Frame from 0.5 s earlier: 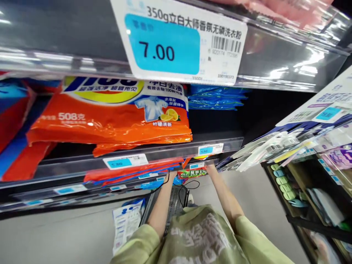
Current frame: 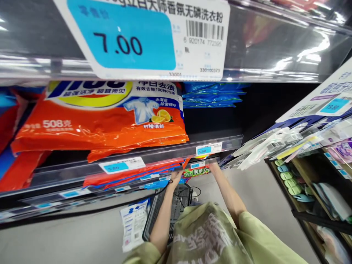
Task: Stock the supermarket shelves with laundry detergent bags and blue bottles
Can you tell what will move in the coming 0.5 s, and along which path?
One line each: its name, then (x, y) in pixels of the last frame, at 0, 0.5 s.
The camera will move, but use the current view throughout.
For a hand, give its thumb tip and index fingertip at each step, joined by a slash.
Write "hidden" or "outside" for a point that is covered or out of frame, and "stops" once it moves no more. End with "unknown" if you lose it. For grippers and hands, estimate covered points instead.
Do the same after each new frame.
right hand: (208, 151)/(208, 155) (206, 162)/(206, 164)

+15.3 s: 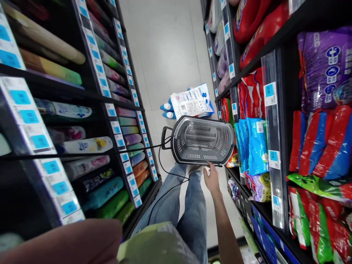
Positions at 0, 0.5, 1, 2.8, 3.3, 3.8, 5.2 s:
red, white and blue Liby detergent bag: (191, 102) (191, 102) (191, 102) (191, 103) (191, 103) (191, 87) (200, 140)
right hand: (205, 168)/(205, 162) (198, 164)/(198, 157) (213, 169)/(213, 164) (206, 99)/(215, 101) (205, 98)/(208, 102) (201, 88)/(205, 93) (197, 150)/(196, 146)

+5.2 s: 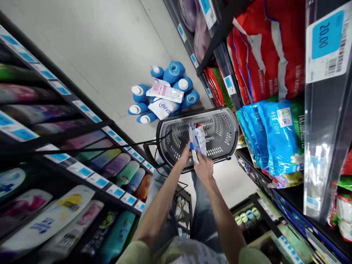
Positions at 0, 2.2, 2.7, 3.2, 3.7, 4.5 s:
red, white and blue Liby detergent bag: (197, 142) outside hidden hidden hidden hidden
second red, white and blue detergent bag: (201, 139) (185, 158) stops
left hand: (190, 141)/(195, 143) outside unknown

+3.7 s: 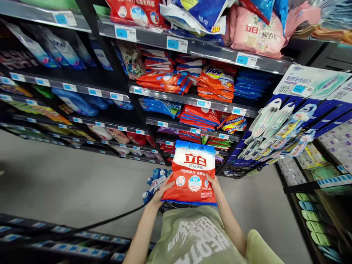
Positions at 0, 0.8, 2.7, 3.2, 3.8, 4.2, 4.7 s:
red, white and blue Liby detergent bag: (192, 173) (217, 175) (188, 154) (167, 185) (193, 156) (204, 160) (212, 139)
left hand: (175, 180)/(176, 172) (203, 186)/(204, 171) (167, 152)/(179, 149) unknown
right hand: (206, 174)/(204, 172) (226, 181)/(226, 176) (190, 188)/(193, 179) (186, 196)/(181, 191) (201, 173)/(208, 167) (214, 172)/(219, 168) (226, 147)/(226, 145)

